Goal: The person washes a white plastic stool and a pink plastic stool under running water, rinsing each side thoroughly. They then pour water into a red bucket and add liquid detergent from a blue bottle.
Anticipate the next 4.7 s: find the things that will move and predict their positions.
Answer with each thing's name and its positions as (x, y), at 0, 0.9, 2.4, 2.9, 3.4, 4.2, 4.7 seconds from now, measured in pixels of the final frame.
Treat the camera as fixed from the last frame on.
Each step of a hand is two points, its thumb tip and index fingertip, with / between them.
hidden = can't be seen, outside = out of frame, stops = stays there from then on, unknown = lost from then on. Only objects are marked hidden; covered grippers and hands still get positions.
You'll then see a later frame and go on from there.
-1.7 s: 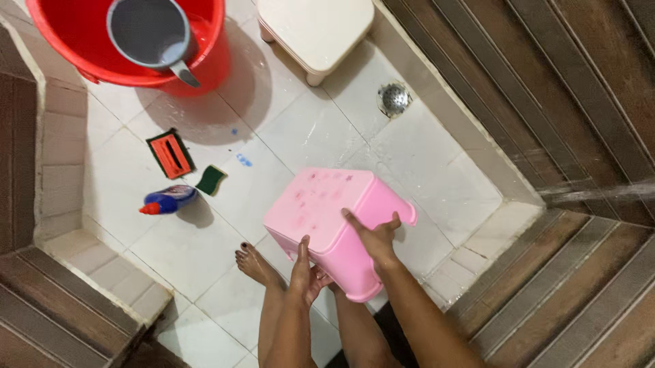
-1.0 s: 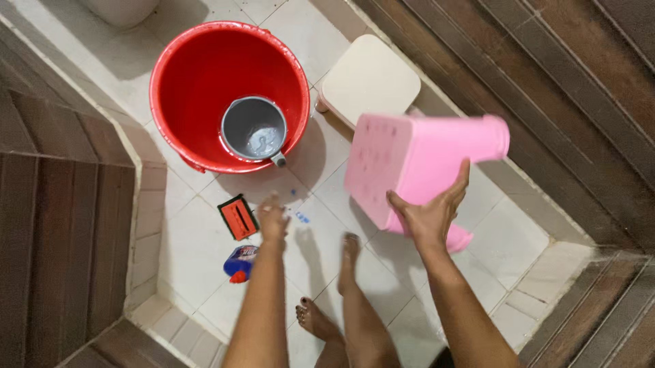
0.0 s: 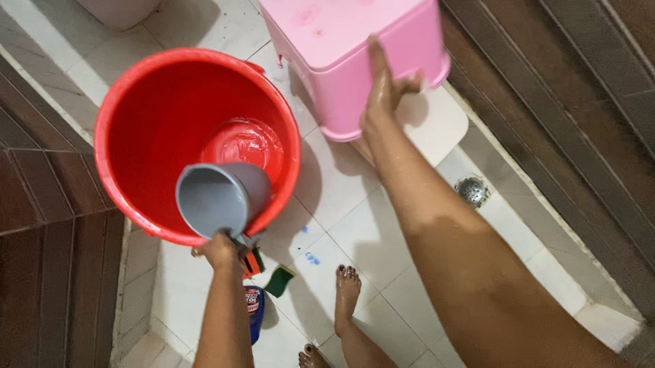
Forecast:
pink plastic stool: (353, 56) (214, 114) (214, 114) (214, 114) (214, 114) (208, 157) (224, 148)
red plastic bucket: (198, 146) (208, 160) (569, 278) (491, 290) stops
gray plastic mug: (220, 199) (235, 219) (548, 318) (504, 301) stops
left hand: (226, 227)/(201, 243) (244, 247)/(209, 265) (525, 327)/(488, 302) (456, 267)/(450, 250) (210, 218)/(214, 209) (216, 209)/(215, 205) (230, 205)/(222, 209)
right hand: (359, 48)/(419, 70) (302, 117)/(316, 120) outside/(558, 358) (509, 331)/(514, 302) (257, 254)/(255, 235) (228, 175)/(222, 171) (274, 140)/(270, 140)

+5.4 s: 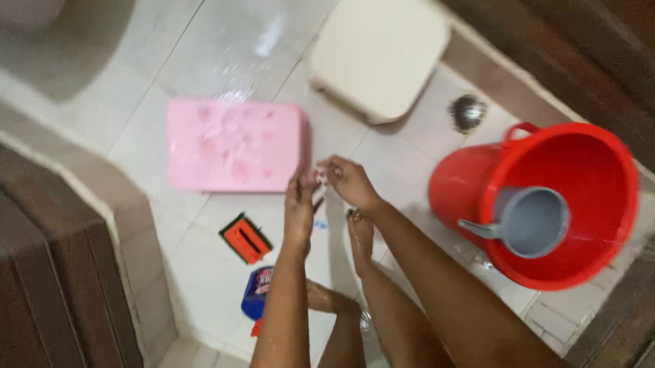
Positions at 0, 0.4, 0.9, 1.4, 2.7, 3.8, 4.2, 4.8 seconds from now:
red plastic bucket: (540, 204) (540, 204) (540, 204) (540, 204) (540, 204) (540, 204) (542, 208) (606, 229)
gray plastic mug: (531, 222) (474, 215) (605, 246) outside outside (500, 218) (456, 230) (459, 238)
left hand: (309, 179)/(301, 163) (427, 256)/(421, 244) (536, 277)/(505, 256) outside outside (452, 250)/(433, 234) (410, 237)/(404, 235) (412, 240)/(406, 241)
right hand: (325, 168)/(318, 163) (473, 259)/(470, 229) outside/(647, 247) outside unknown

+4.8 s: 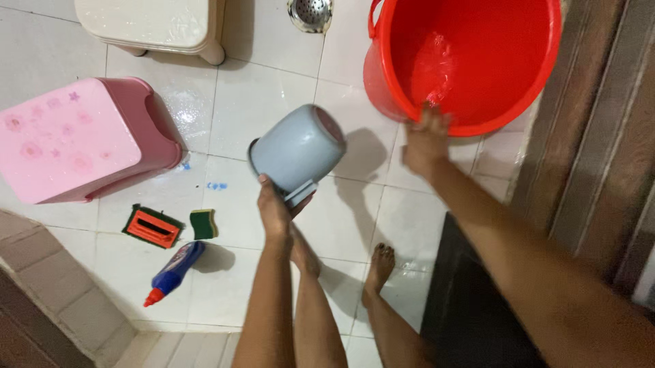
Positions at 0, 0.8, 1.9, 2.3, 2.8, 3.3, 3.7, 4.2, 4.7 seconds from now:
red plastic bucket: (463, 56) (378, 130) stops
gray plastic mug: (297, 151) (252, 177) (235, 193) (235, 193) (235, 193) (235, 193) (235, 193) (226, 183) (220, 187)
blue detergent bottle: (177, 269) (177, 269) (205, 305) (197, 313) (252, 240) (272, 227) (272, 182) (254, 156) (261, 184)
small red bottle cap: (154, 297) (154, 297) (163, 303) (167, 304) (190, 226) (212, 202) (217, 195) (223, 187) (223, 193)
left hand: (257, 177)/(277, 178) (266, 199)/(260, 199) (185, 287)/(181, 287) (162, 311)/(154, 294) (196, 215)/(189, 203) (203, 198)/(207, 189) (219, 192)/(210, 184) (231, 175)/(218, 176) (233, 180)/(216, 182)
right hand: (400, 147)/(401, 118) (287, 188)/(282, 162) (221, 303)/(193, 285) (205, 284)/(186, 271) (248, 232)/(237, 202) (269, 212)/(259, 186) (266, 174)/(251, 164) (244, 146)/(228, 140) (256, 176)/(244, 167)

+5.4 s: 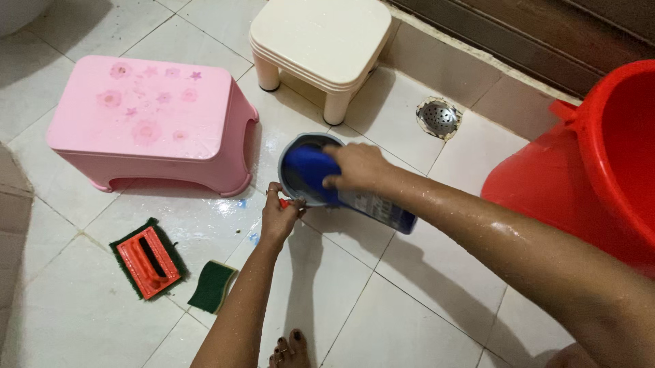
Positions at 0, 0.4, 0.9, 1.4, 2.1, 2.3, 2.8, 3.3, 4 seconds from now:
gray plastic mug: (310, 169) (303, 158) (294, 161) (273, 158) (277, 155) (277, 155) (282, 157) (320, 186) (377, 155)
blue detergent bottle: (346, 187) (346, 192) (380, 170) (373, 188) (371, 193) (378, 197) (387, 202) (405, 178) outside
small red bottle cap: (285, 203) (277, 198) (275, 194) (266, 204) (280, 196) (284, 192) (260, 209) hidden hidden
left hand: (300, 198)/(286, 192) (294, 193)/(279, 186) (288, 191)/(270, 177) (263, 193)/(267, 192) (278, 184)/(284, 186) (282, 182)/(290, 181) (266, 196)/(268, 196) (293, 202)/(283, 185) (468, 104)/(447, 81)
right hand: (329, 187)/(330, 158) (328, 191)/(324, 162) (345, 175)/(344, 157) (352, 186)/(355, 158) (355, 192)/(360, 166) (357, 207)/(364, 184) (369, 195)/(376, 167) (380, 172)/(390, 143) outside

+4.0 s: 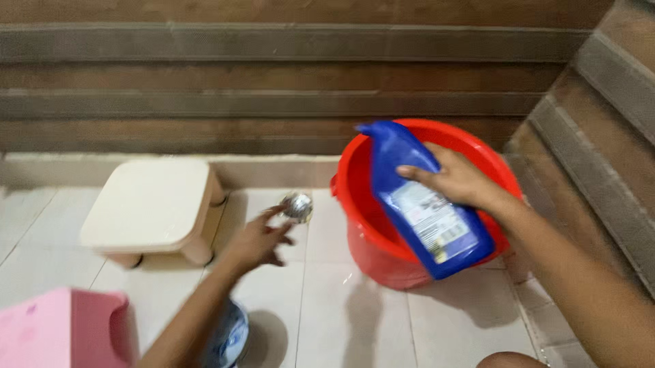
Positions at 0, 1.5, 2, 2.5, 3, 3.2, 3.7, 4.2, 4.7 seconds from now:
red plastic bucket: (422, 202) (385, 208) (381, 194) (381, 194) (381, 194) (381, 194) (381, 194) (368, 194) (368, 236)
blue detergent bottle: (425, 200) (501, 183) (407, 154) (434, 173) (382, 213) (416, 223) (375, 181) (469, 178) (448, 223)
left hand: (291, 225)/(280, 208) (330, 209)/(318, 213) (336, 186)/(324, 171) (320, 192)/(325, 178) (321, 193)/(327, 182) (318, 192)/(324, 183) (376, 225)/(358, 206) (388, 247)/(388, 237) (339, 203)/(315, 211)
right hand: (403, 174)/(410, 163) (454, 212)/(453, 200) (376, 155)/(377, 143) (382, 202)/(379, 193) (350, 222)/(345, 215) (365, 236)/(360, 225) (366, 177)/(372, 158) (449, 163)/(462, 141) (424, 206)/(429, 190)

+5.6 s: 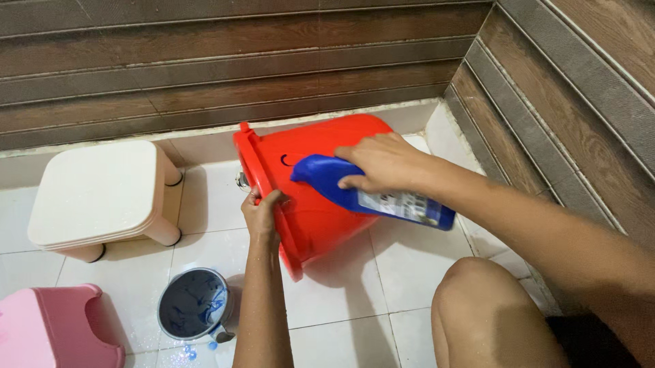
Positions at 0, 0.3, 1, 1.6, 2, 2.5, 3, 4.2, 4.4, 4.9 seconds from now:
red plastic bucket: (317, 192) (312, 178) (301, 182) (274, 173) (261, 156) (248, 151) (292, 183) (340, 164) (346, 170) (359, 170)
blue detergent bottle: (370, 191) (371, 170) (371, 142) (392, 94) (338, 152) (409, 169) (436, 54) (363, 162) (332, 138) (365, 153)
left hand: (279, 195)/(275, 185) (271, 195)/(266, 185) (253, 203)/(249, 193) (211, 228)/(210, 207) (214, 222)/(210, 199) (194, 236)/(175, 204) (202, 240)/(194, 210) (373, 227)/(376, 219) (392, 228)/(393, 221) (299, 168)/(267, 160)
right hand: (346, 185)/(350, 161) (342, 164)/(351, 140) (341, 132)/(347, 110) (363, 86)/(366, 62) (320, 142)/(333, 123) (386, 155)/(389, 139) (402, 53)/(404, 33) (342, 162)/(339, 144) (327, 138)/(333, 120) (342, 130)/(353, 124)

